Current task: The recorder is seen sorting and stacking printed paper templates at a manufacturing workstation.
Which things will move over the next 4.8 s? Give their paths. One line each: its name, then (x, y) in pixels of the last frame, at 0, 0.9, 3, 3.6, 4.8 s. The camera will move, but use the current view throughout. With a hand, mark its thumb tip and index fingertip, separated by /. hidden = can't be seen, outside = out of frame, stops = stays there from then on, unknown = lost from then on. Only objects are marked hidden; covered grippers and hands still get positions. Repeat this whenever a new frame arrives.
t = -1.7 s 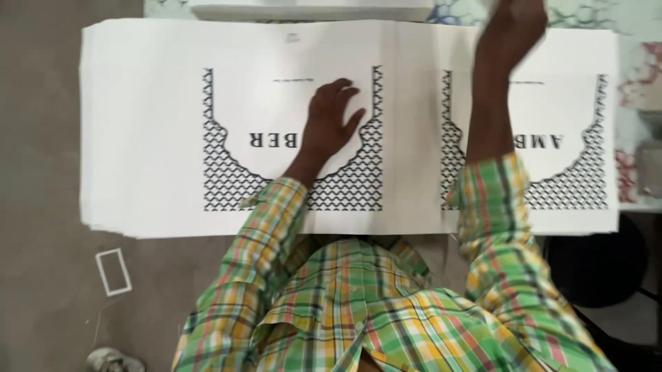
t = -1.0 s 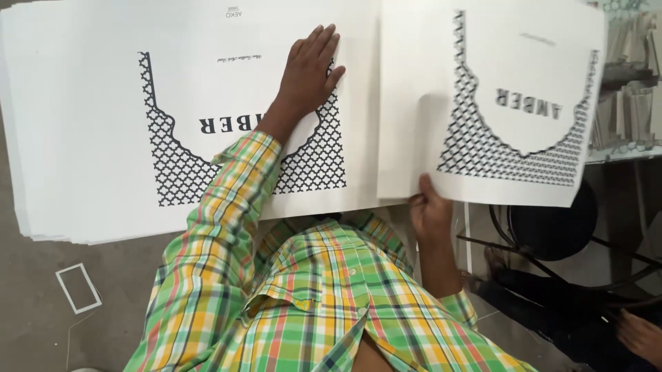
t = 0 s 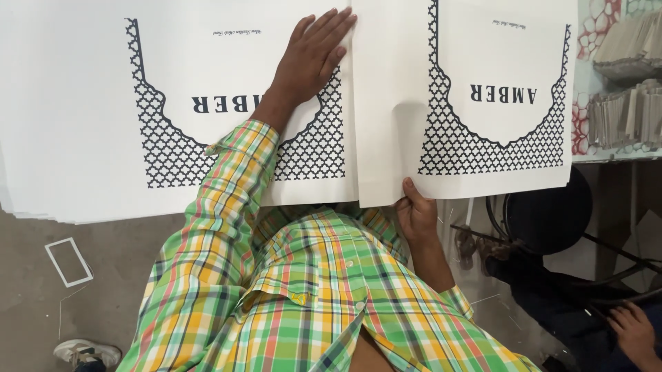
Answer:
left hand: (343, 48)/(352, 17) (345, 52)/(342, 22) (357, 57)/(340, 39) (353, 60)/(346, 27) unknown
right hand: (410, 180)/(408, 170) (405, 180)/(403, 170) (358, 200)/(361, 175) stops

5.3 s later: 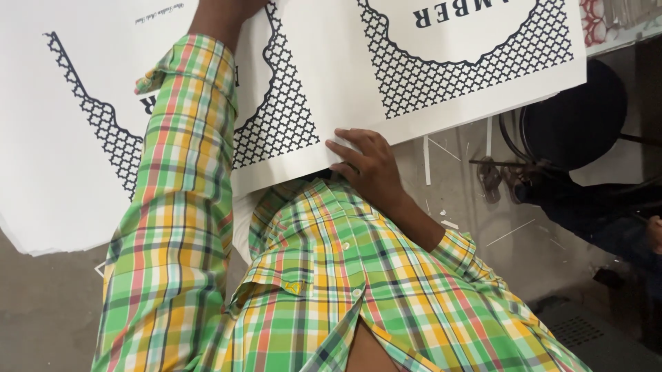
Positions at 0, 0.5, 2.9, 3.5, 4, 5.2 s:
white AMBER printed paper sheet: (440, 21) (432, 10) outside stops
white AMBER printed paper sheet: hidden hidden outside (169, 78) (158, 79) (149, 82)
right hand: (334, 168)/(329, 144) (331, 167)/(325, 147) (329, 164)/(332, 149) (306, 106)/(326, 59) (299, 110)/(318, 62) unknown

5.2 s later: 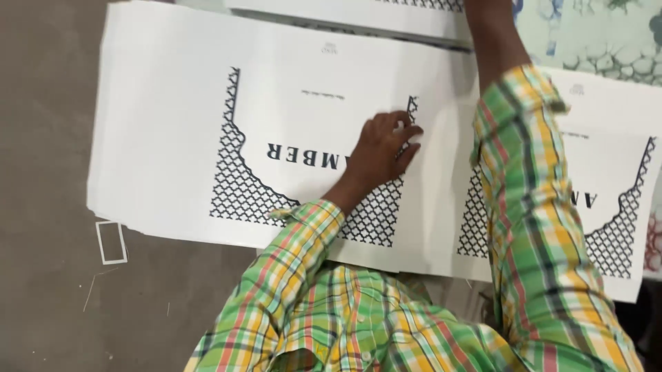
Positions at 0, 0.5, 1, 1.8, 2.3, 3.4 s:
white AMBER printed paper sheet: hidden (635, 133) (540, 199) (523, 194) (524, 193) (528, 190)
left hand: (416, 147)/(419, 131) (411, 147)/(415, 122) (412, 135)/(418, 104) (413, 127)/(421, 101) (413, 129)/(420, 103) unknown

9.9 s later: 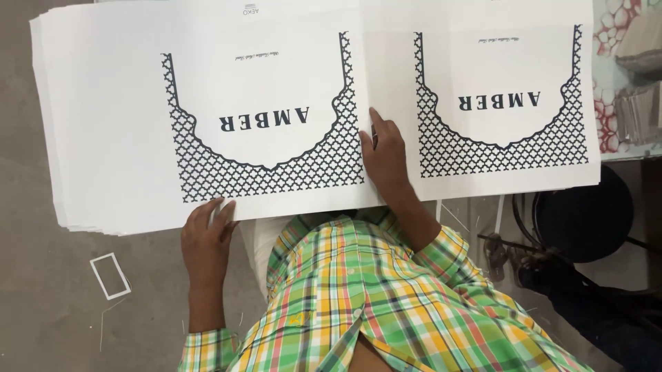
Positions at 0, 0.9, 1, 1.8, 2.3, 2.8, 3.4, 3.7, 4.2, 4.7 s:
white AMBER printed paper sheet: hidden outside outside outside outside outside (527, 65) (497, 81) (487, 79) (484, 78)
left hand: (234, 223)/(230, 204) (376, 45)/(375, 12) (375, 40)/(374, 8) (370, 44)/(365, 15) (366, 41)/(360, 11) (370, 46)/(368, 19) (371, 56)/(369, 27) (360, 53)/(360, 25) (368, 49)/(368, 19) (366, 50)/(366, 24)
right hand: (361, 135)/(372, 109) (336, 161)/(354, 123) (334, 167)/(352, 127) unknown

